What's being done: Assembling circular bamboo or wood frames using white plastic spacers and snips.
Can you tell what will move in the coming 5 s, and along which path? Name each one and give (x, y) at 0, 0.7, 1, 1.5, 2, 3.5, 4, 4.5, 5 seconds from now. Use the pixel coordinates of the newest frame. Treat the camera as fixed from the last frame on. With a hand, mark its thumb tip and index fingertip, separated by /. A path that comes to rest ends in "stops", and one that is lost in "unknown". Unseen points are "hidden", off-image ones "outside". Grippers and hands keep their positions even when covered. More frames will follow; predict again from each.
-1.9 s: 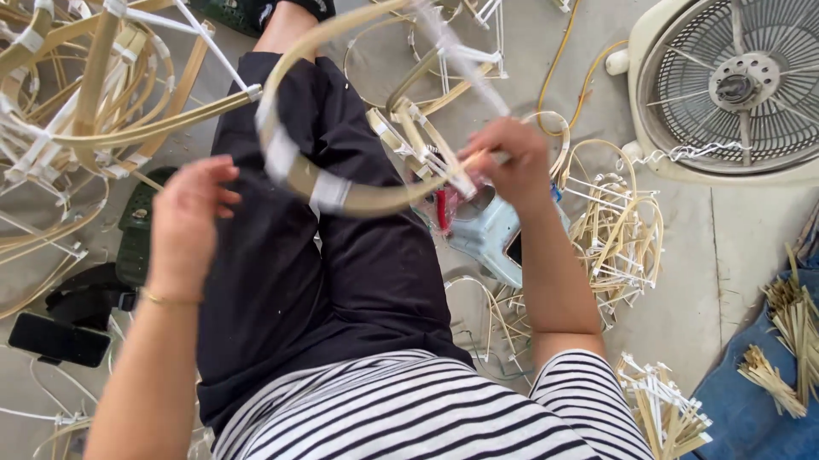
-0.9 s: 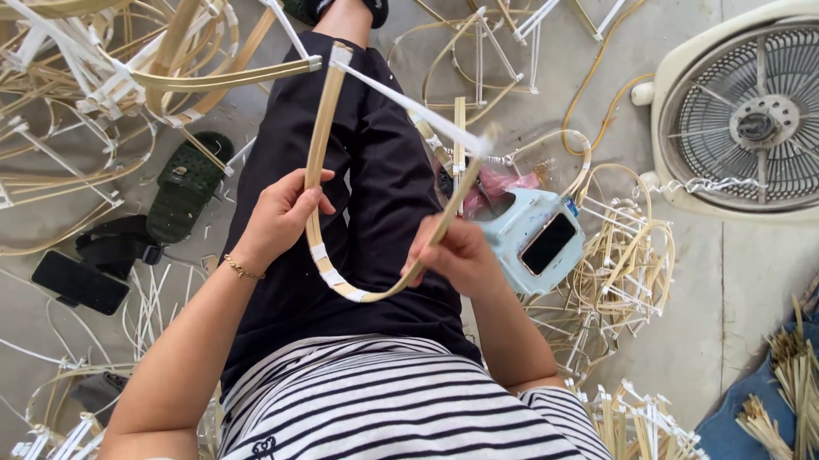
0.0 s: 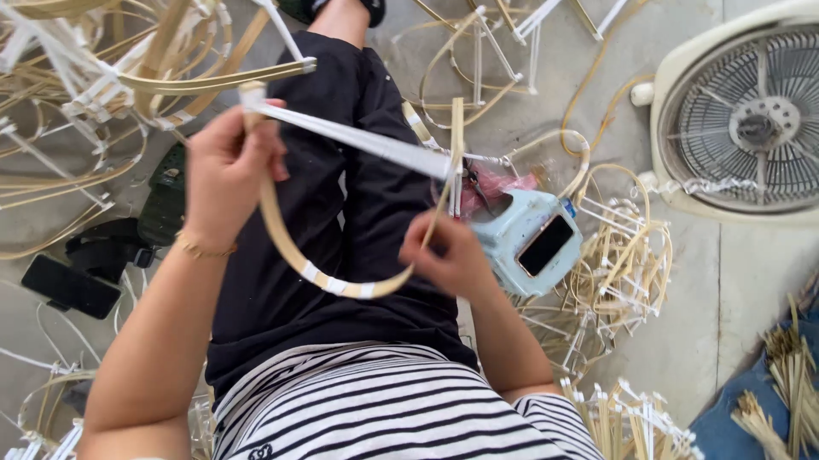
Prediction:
U-shaped bamboo frame with white crossbars: (335, 284) (393, 230) (337, 249) (317, 267) (340, 274) (433, 177) (428, 179) (408, 185) (400, 163)
left hand: (271, 126)/(284, 110) (366, 229)/(353, 180) (361, 158)/(377, 145) (374, 197)/(381, 213) (379, 206)/(382, 224) (386, 194)/(399, 152) (373, 194)/(381, 159) (363, 195)/(356, 173) (351, 169)/(345, 151)
right hand: (405, 252)/(409, 242) (413, 205)/(400, 204) (376, 212)/(359, 213) (397, 188)/(432, 148) (404, 191)/(425, 171) (517, 195)/(461, 204) (446, 204)/(444, 167) (430, 206)/(429, 184) (436, 198)/(433, 174)

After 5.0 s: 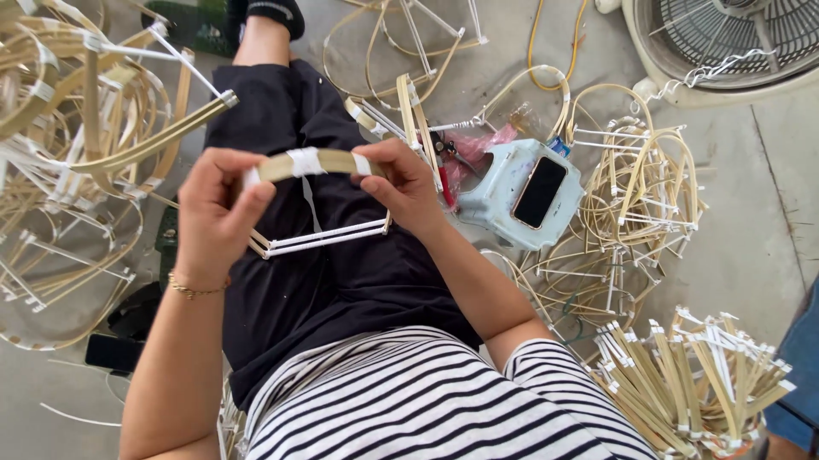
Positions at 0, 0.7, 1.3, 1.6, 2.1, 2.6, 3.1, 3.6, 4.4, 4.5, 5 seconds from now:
U-shaped bamboo frame with white crossbars: (305, 162) (330, 272) (316, 293) outside outside outside hidden hidden hidden hidden hidden
U-shaped bamboo frame with white crossbars: (415, 121) (415, 121) (415, 121) (415, 121) (404, 105) (388, 91) (242, 157) (227, 181) (297, 175) (311, 167) (309, 184)
left hand: (267, 182)/(257, 167) (265, 202)/(238, 172) (232, 191)/(236, 172) outside (276, 209)/(212, 168) (272, 209)/(212, 171) (142, 160)/(187, 148) (175, 139)/(195, 129) (283, 205)/(269, 152) (298, 191)/(285, 138) (283, 201)/(273, 179)
right hand: (362, 184)/(355, 161) (431, 133)/(410, 167) (397, 160)/(363, 173) (366, 162)/(350, 158) (399, 123)/(408, 105) (403, 105)/(398, 90) (360, 197)/(342, 188) (354, 172)/(368, 99) (466, 151)/(426, 191) (411, 186)/(413, 145) (348, 198)/(339, 168)

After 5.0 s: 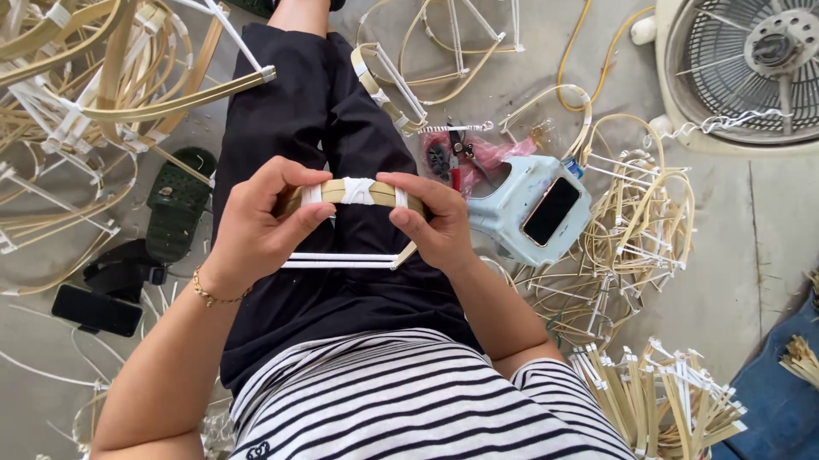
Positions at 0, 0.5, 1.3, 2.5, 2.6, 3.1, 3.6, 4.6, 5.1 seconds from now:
U-shaped bamboo frame with white crossbars: (357, 192) (371, 197) (405, 300) (287, 272) (289, 274) (305, 249) (381, 225) (337, 291) (363, 253)
left hand: (326, 203)/(318, 179) (314, 220)/(309, 199) (367, 303)/(318, 293) (272, 160)/(285, 140) (272, 158)/(285, 138) (272, 149)/(287, 135) (310, 237)/(284, 197) (339, 170)/(351, 166) (346, 192)/(360, 162)
right hand: (392, 212)/(386, 178) (387, 220)/(384, 188) (466, 138)/(421, 135) (414, 282)/(397, 281) (409, 285)/(394, 281) (396, 267)/(386, 222) (426, 156)/(445, 132) (405, 186)/(403, 162) (379, 223)/(369, 203)

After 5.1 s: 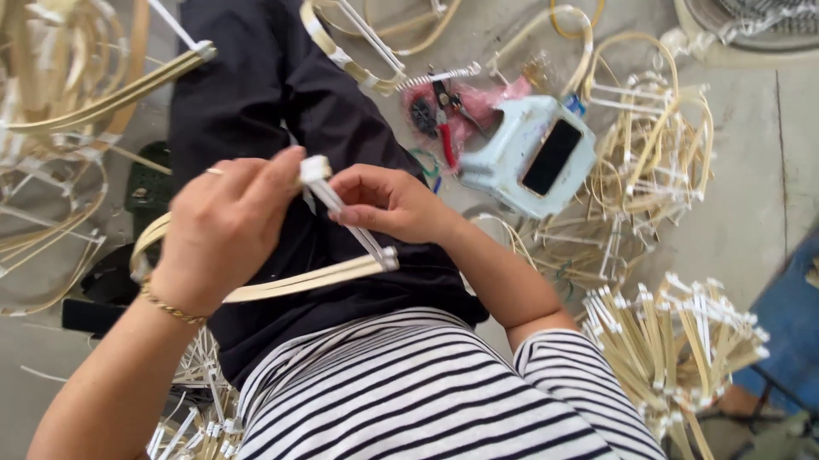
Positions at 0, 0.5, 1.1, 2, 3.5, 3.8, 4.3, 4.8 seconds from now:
U-shaped bamboo frame with white crossbars: (275, 284) (221, 265) (198, 252) (314, 317) (290, 331) (245, 307) (271, 258) (255, 293)
red-handled snips: (444, 118) (455, 107) (446, 101) (347, 216) (343, 197) (362, 169) (464, 108) (455, 119)
left hand: (296, 188)/(302, 153) (221, 165)/(239, 179) (222, 177)/(231, 169) (288, 193)/(283, 216) (291, 195)/(299, 222) (283, 176)/(299, 193) (216, 160)/(176, 116) (221, 251)/(211, 232)
right hand: (344, 213)/(332, 192) (441, 148)/(461, 124) (443, 132)/(477, 102) (373, 251)/(365, 225) (368, 220)/(352, 188) (376, 193)/(371, 172) (447, 133)/(474, 122) (418, 124)/(433, 109)

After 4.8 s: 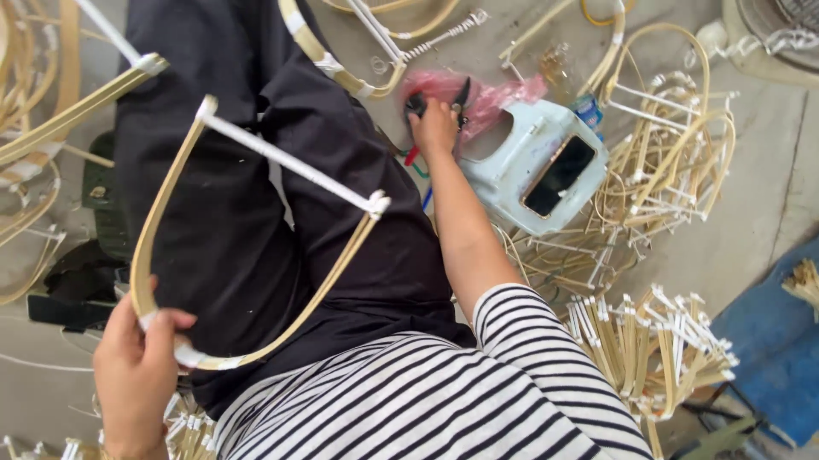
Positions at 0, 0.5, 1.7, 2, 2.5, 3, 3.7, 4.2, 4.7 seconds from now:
U-shaped bamboo frame with white crossbars: (211, 358) (187, 209) (164, 307) (293, 244) (287, 276) (259, 197) hidden hidden hidden
U-shaped bamboo frame with white crossbars: (333, 57) (333, 57) (333, 57) (333, 57) (333, 57) (349, 55) (364, 52) (242, 309) (267, 328)
dark gray cloth with red edge: (417, 109) (277, 209) (313, 271) (271, 255) (265, 176) (312, 118) hidden hidden hidden
left hand: (166, 313)/(154, 282) (221, 260)/(240, 219) (71, 284)/(23, 236) (140, 409)/(140, 284) (258, 279)/(267, 230) (262, 281)/(274, 253) outside outside/(78, 221) (81, 301)/(143, 305)
right hand: (411, 113)/(430, 97) (285, 210)/(289, 127) (308, 234)/(285, 197) (271, 213)/(268, 209) (255, 163)/(282, 103) (278, 105)/(308, 28) (400, 110)/(415, 75) (282, 306)/(265, 290) (338, 218)/(334, 164)

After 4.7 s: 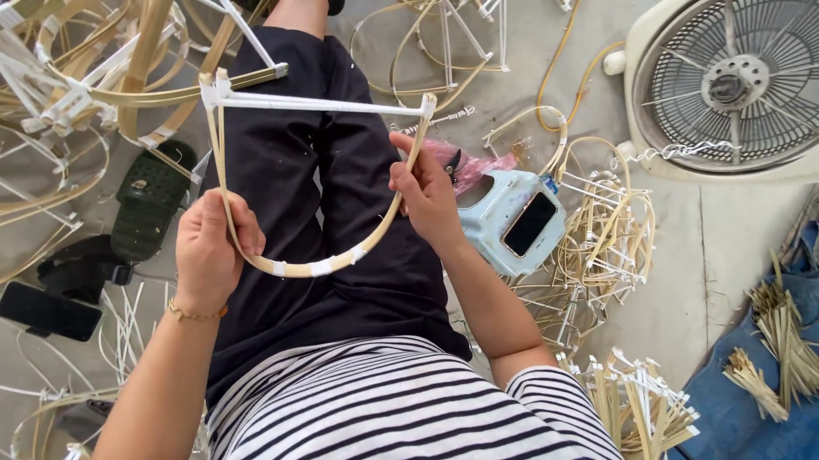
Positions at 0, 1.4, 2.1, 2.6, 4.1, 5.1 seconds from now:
U-shaped bamboo frame with white crossbars: (320, 266) (328, 253) (344, 262) (349, 271) hidden (287, 294)
red-handled snips: (452, 166) (452, 166) (452, 166) (452, 166) (451, 172) (378, 240)
left hand: (209, 194)/(241, 216) (237, 146)/(264, 113) (331, 176)/(335, 155) (345, 265)/(340, 275) unknown
right hand: (396, 170)/(394, 138) (420, 171)/(413, 133) (404, 172)/(382, 185) (387, 274)/(392, 300) (427, 185)/(460, 187) (400, 289)/(375, 219)

